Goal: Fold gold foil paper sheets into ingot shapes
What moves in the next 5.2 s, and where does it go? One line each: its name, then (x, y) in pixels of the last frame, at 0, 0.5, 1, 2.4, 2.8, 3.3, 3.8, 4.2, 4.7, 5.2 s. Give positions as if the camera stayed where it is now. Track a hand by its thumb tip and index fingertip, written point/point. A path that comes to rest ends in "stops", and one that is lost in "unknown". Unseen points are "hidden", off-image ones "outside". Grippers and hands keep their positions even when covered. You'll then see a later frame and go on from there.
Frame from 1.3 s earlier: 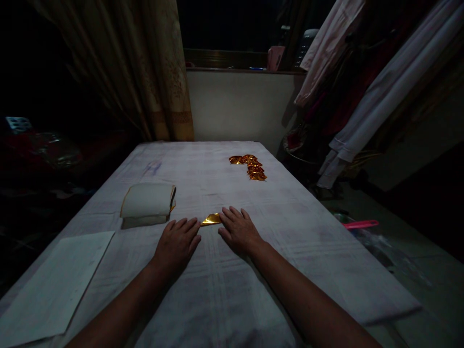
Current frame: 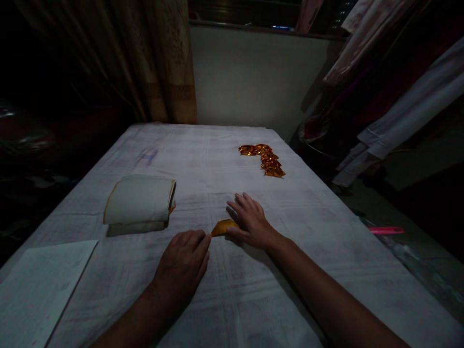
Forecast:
left hand: (204, 250)/(214, 239) (208, 245)/(214, 237) (214, 229)/(220, 225) (229, 254)/(232, 237) (229, 253)/(230, 235) (214, 249)/(220, 234) (220, 256)/(230, 248) stops
right hand: (225, 227)/(225, 204) (238, 218)/(230, 209) (231, 229)/(227, 223) (233, 214)/(234, 214) (239, 211)/(235, 212) (233, 228)/(228, 227) (228, 234)/(228, 229) (239, 227)/(235, 225) (235, 228)/(232, 227) (226, 218)/(234, 216)

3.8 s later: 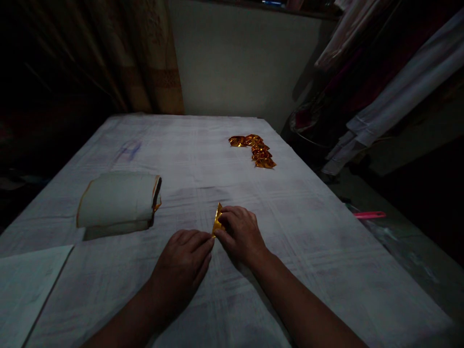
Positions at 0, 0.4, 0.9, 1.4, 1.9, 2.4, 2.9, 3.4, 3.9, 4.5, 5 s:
gold foil paper ingot: (218, 220) (220, 221) (219, 222) (219, 223) (220, 220) (219, 227) (217, 229) (215, 212) stops
left hand: (208, 252)/(218, 244) (208, 253)/(217, 243) (210, 252)/(218, 243) (211, 252)/(218, 243) (209, 250)/(217, 243) (207, 242)/(207, 234) (209, 237)/(208, 234) (207, 214)/(205, 211) (202, 213)/(203, 209) (202, 215)/(202, 207) (199, 212)/(200, 209)
right hand: (218, 229)/(217, 223) (229, 221)/(224, 220) (224, 222)/(221, 221) (215, 213)/(224, 210) (220, 200)/(219, 200) (225, 217)/(221, 210) (229, 223)/(226, 217) (229, 214)/(226, 215) (226, 212)/(221, 210) stops

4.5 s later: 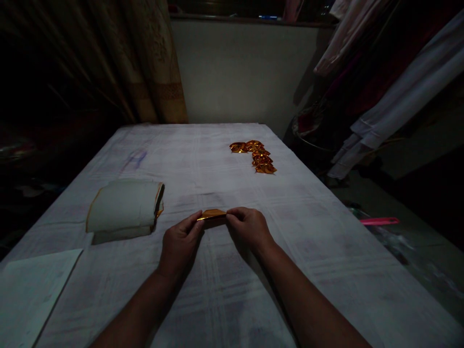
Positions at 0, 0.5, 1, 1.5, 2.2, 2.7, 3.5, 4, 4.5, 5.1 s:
gold foil paper ingot: (212, 215) (212, 218) (212, 218) (211, 221) (210, 221) (210, 220) (211, 218) (211, 210) (236, 163) (239, 154)
left hand: (202, 221)/(202, 213) (199, 218)/(201, 216) (199, 219)/(199, 226) (199, 222)/(200, 231) (200, 221)/(200, 234) (198, 220)/(199, 227) (199, 220)/(200, 223) (201, 221)/(200, 222) (186, 210)/(188, 217) (187, 211)/(188, 220)
right hand: (228, 216)/(223, 216) (225, 214)/(223, 218) (225, 215)/(221, 220) (224, 216)/(221, 223) (223, 217)/(219, 225) (222, 217)/(220, 224) (226, 218)/(224, 222) (230, 214)/(226, 217) (249, 168)/(248, 169) (251, 153)/(252, 154)

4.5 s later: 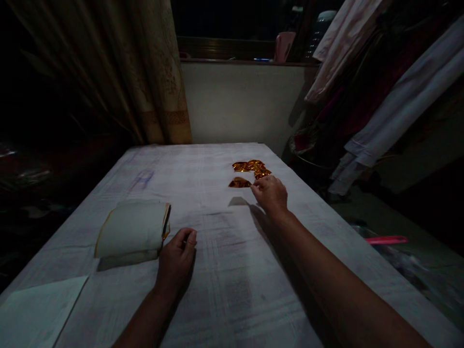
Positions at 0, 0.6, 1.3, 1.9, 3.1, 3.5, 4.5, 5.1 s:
gold foil paper ingot: (240, 183) (242, 173) stops
white-backed gold foil sheet: hidden hidden hidden hidden (135, 233) (197, 243) (220, 262) (221, 261)
left hand: (194, 233)/(195, 238) (195, 233)/(196, 242) (195, 233)/(196, 242) (172, 253)/(174, 268) (102, 251)/(109, 234) (188, 275)/(196, 255) (219, 301)/(225, 275) (217, 283)/(225, 274)
right hand: (253, 187)/(252, 188) (253, 172)/(255, 173) (235, 200)/(234, 202) (213, 221)/(210, 220) (149, 254)/(145, 251) (214, 255)/(208, 254) (216, 235)/(208, 220) (233, 261)/(228, 256)

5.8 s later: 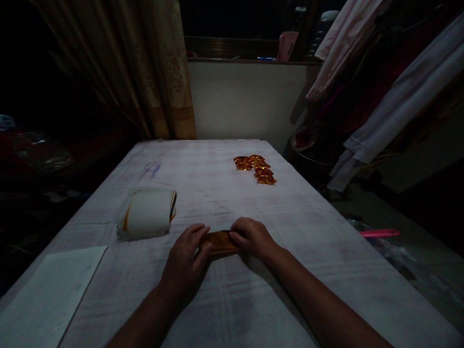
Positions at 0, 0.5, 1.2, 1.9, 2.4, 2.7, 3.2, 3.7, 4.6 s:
white-backed gold foil sheet: (221, 244) (220, 241) (221, 241) (221, 234) (221, 232) (221, 232) stops
left hand: (206, 243)/(208, 228) (210, 236)/(208, 231) (208, 235)/(211, 234) (207, 226)/(205, 226) stops
right hand: (232, 235)/(230, 237) (230, 230)/(226, 224) (229, 232)/(225, 226) (226, 226)/(228, 227) (228, 220)/(228, 223) (228, 222)/(231, 223) (229, 220)/(231, 222) (228, 220)/(229, 223) (231, 222)/(227, 217)

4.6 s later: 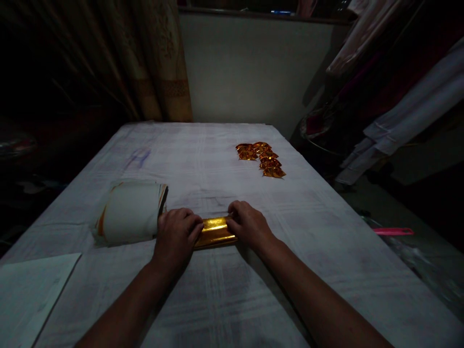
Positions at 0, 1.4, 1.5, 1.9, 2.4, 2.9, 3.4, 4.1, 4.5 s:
left hand: (200, 224)/(201, 226) (207, 241)/(203, 231) (206, 241)/(203, 230) (213, 239)/(204, 227) (203, 241)/(194, 226) (185, 241)/(186, 224) (205, 245)/(210, 226) (214, 243)/(222, 225) (207, 254)/(211, 231)
right hand: (231, 221)/(227, 216) (219, 241)/(223, 231) (224, 241)/(226, 230) (230, 239)/(227, 224) (231, 239)/(228, 226) (231, 239)/(228, 226) (234, 234)/(229, 217) (218, 253)/(224, 221) (216, 259)/(224, 221)

